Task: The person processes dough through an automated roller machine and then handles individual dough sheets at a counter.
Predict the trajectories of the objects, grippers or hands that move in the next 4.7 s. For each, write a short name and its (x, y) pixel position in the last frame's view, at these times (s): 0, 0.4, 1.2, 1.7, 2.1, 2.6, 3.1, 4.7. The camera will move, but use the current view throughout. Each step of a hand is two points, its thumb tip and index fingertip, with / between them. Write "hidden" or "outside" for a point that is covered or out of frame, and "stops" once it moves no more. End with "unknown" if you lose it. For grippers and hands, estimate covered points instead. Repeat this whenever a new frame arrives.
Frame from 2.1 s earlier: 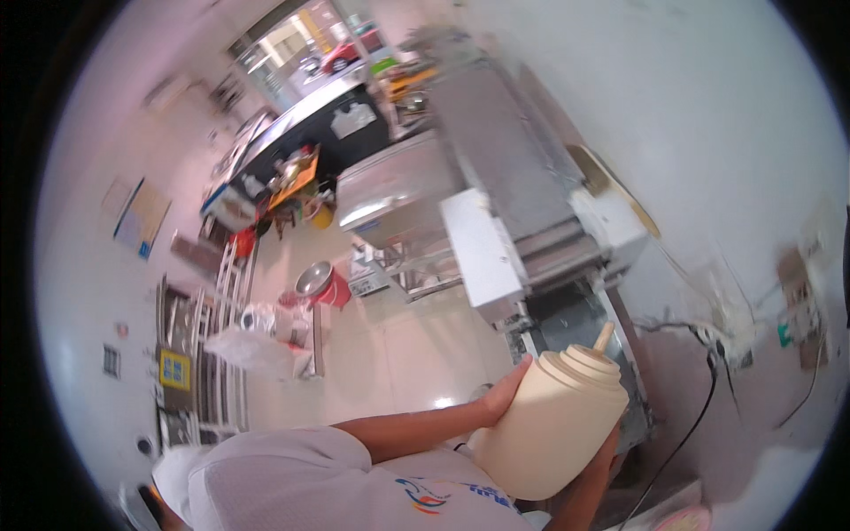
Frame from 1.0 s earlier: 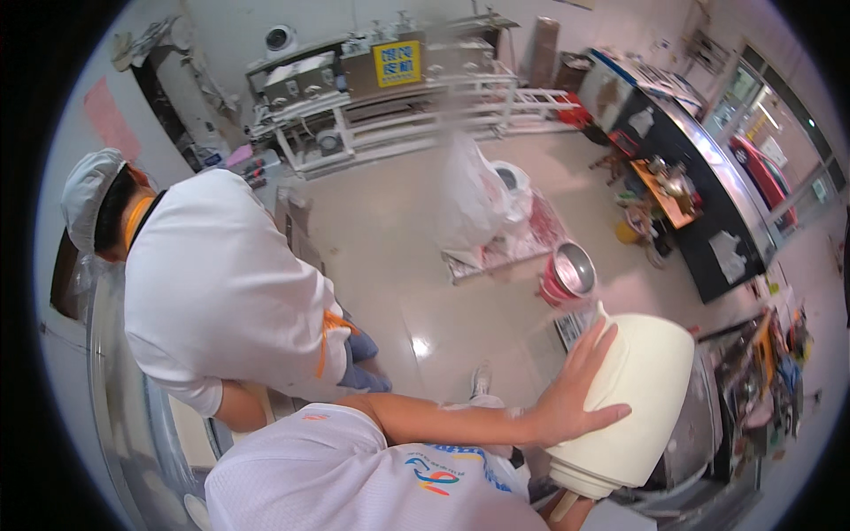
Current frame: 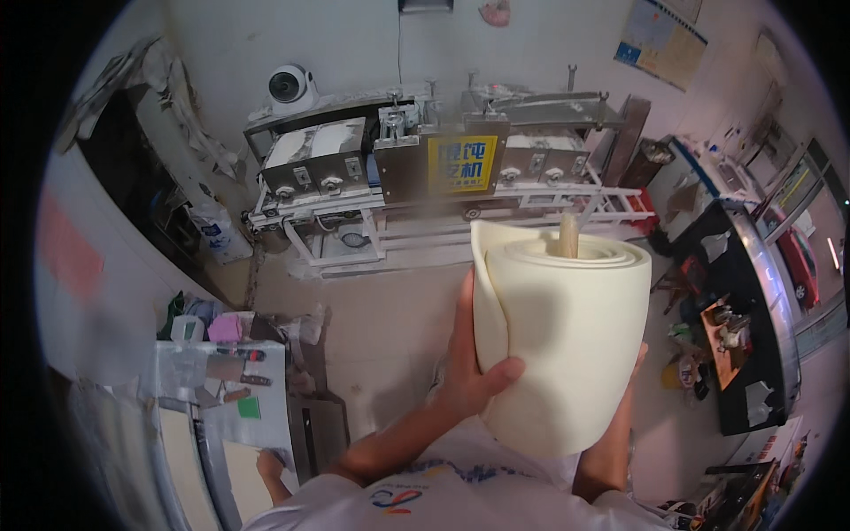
large dough roll on wooden spindle: (564, 339) (557, 183) (600, 69) (590, 76) (586, 82) (585, 85) (585, 85) hidden
left hand: (522, 363)/(478, 274) (533, 157)/(506, 127) (581, 48)/(586, 57) (573, 57)/(578, 64) (570, 62)/(573, 70) (558, 139)/(557, 139) (579, 203)/(577, 205) (640, 201)/(640, 202)
right hand: (624, 307)/(590, 297) (602, 212)/(578, 210) (626, 63)/(609, 63) (604, 68)/(591, 69) (601, 76)/(590, 78) (636, 137)/(638, 141) (641, 226)/(640, 230) (708, 165)/(706, 169)

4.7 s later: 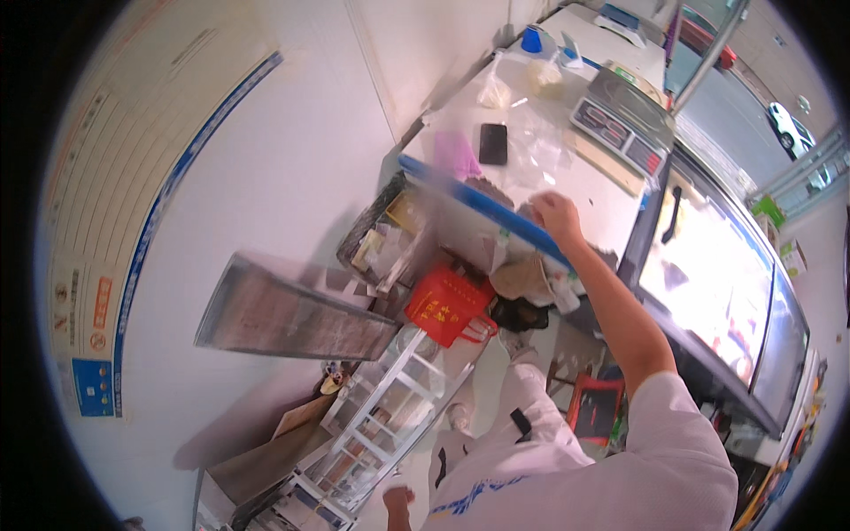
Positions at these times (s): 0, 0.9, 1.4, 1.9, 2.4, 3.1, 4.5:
clear plastic bag of dough wrappers: (545, 77) (557, 106) (601, 222) (610, 225) (616, 215) (625, 199) (599, 216)
left hand: (406, 484)/(408, 484) (455, 398)/(455, 405) (585, 222)/(584, 209) (588, 210)/(592, 201) (596, 219)/(587, 221) (588, 190)/(586, 193) (594, 188)/(592, 193)
right hand: (535, 199)/(534, 208) (561, 100)/(564, 97) (599, 212)/(599, 205) (610, 219)/(608, 210) (627, 224)/(619, 209) (649, 222)/(644, 205) (595, 214)/(593, 215)

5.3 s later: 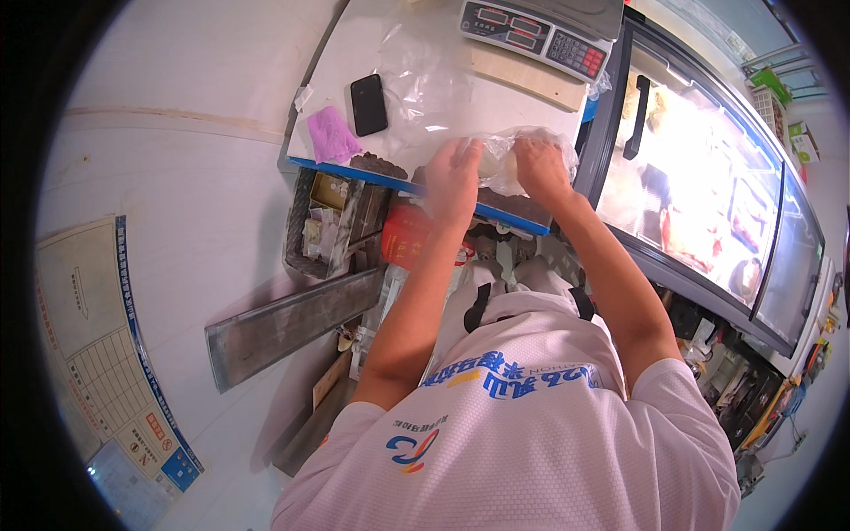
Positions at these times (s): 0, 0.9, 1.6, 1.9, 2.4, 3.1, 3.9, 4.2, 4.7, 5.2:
clear plastic bag of dough wrappers: (507, 162) (533, 166) (533, 166) (533, 166) (533, 166) (507, 167) (505, 163) (507, 162) (511, 165) (516, 170)
single thin dough wrapper: hidden (557, 246) (590, 258) (597, 265) (547, 261) (511, 160) (503, 159) (502, 158) (509, 161) hidden
left hand: (476, 144)/(479, 147) (548, 236)/(551, 217) (562, 255)/(563, 237) (563, 257)/(564, 245) (527, 257)/(520, 239) (483, 148)/(489, 158) (474, 140)/(482, 145) (472, 142)/(481, 148) (483, 148)/(491, 152) (486, 141)/(490, 146)
right hand: (523, 155)/(516, 149) (583, 262)/(584, 238) (609, 277)/(626, 268) (619, 285)/(641, 279) (582, 249)/(577, 235) (532, 155)/(525, 148) (514, 157)/(520, 152) (514, 154)/(519, 151) (520, 161)/(534, 161) (518, 164)/(522, 157)

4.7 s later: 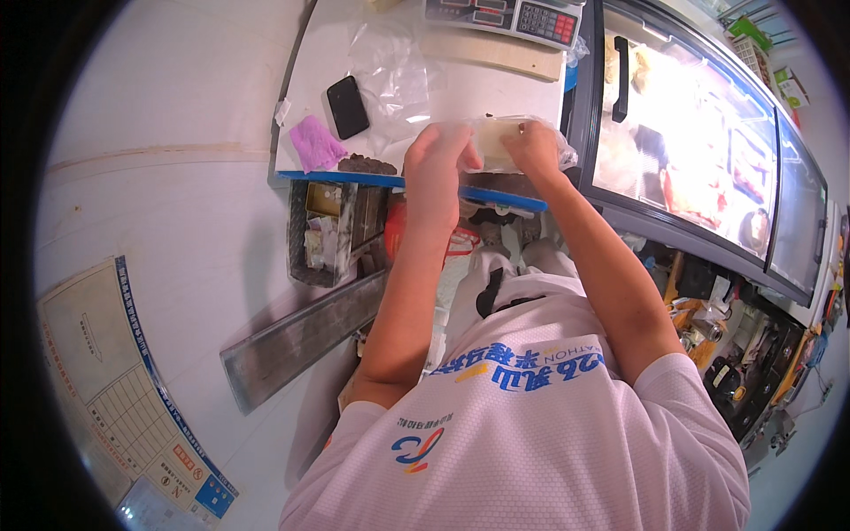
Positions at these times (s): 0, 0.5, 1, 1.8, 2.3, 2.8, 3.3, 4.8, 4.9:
clear plastic bag of dough wrappers: (497, 143) (503, 146) (517, 130) (522, 127) (519, 128) (511, 126) (504, 129) stops
left hand: (461, 128)/(471, 132) (465, 122)/(470, 126) (472, 84)/(473, 88) (487, 90)/(491, 91) (482, 94)/(486, 95) (477, 102)/(479, 105) (467, 110)/(470, 111) (473, 113)/(484, 106) (480, 116)/(491, 111)
right hand: (506, 139)/(521, 137) (504, 142)/(507, 134) (509, 152)/(523, 138) (506, 155)/(525, 141) (507, 154)/(519, 141) (494, 146)/(521, 141) (506, 139)/(519, 142) (529, 98)/(521, 92) (514, 96)/(504, 90)

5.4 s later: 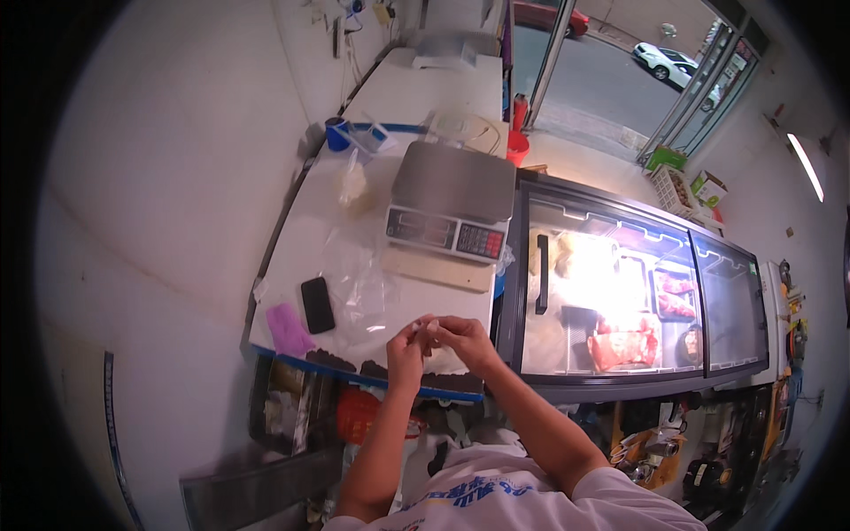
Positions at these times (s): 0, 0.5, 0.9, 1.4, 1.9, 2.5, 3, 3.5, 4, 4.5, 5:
clear plastic bag of dough wrappers: (442, 358) (438, 360) (445, 356) (439, 349) (372, 286) (320, 231) stops
left hand: (425, 325)/(432, 323) (427, 327)/(422, 326) (425, 326)/(427, 333) (434, 353)/(436, 331) (356, 266)/(350, 268) (309, 236)/(299, 232) (422, 505)/(421, 510) outside (278, 352)/(277, 350) (271, 312)/(264, 304) (272, 319)/(264, 309)
right hand: (433, 327)/(426, 326) (434, 343)/(432, 343) (443, 339)/(443, 333) (497, 368)/(494, 365) (551, 407)/(549, 411) (551, 437)/(552, 436) (506, 439)/(500, 441) outside (417, 282)/(416, 278) (369, 116)/(365, 115) (392, 150)/(378, 135)

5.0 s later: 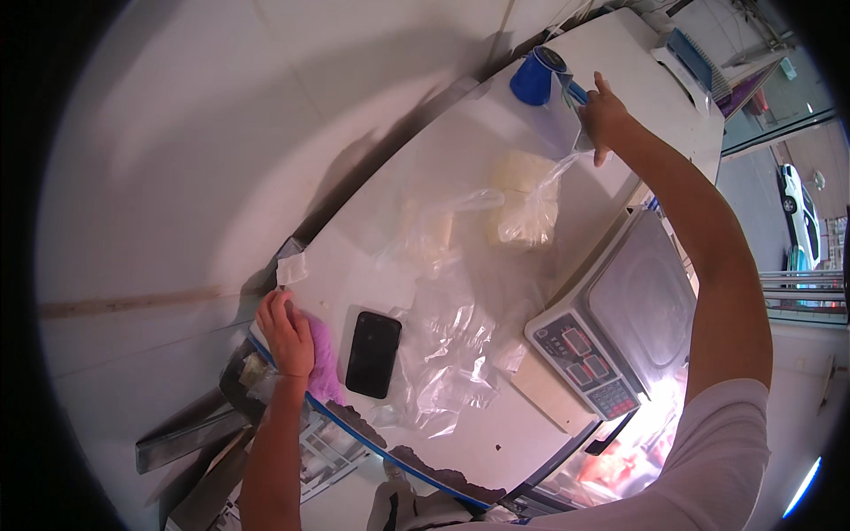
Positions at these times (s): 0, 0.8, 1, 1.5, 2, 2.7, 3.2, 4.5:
blue cylindrical container: (537, 77) (537, 77) (537, 77) (537, 77) (529, 77) (594, 397) outside outside
left hand: (295, 313)/(288, 293) (294, 314)/(286, 295) (295, 312)/(287, 293) (294, 312)/(287, 294) (298, 316)/(288, 297) (303, 297)/(287, 280) outside outside
right hand: (601, 160)/(592, 118) (587, 159)/(575, 129) (589, 154)/(579, 127) (586, 90)/(592, 72) (522, 67)/(535, 44) (646, 396)/(658, 294) outside outside

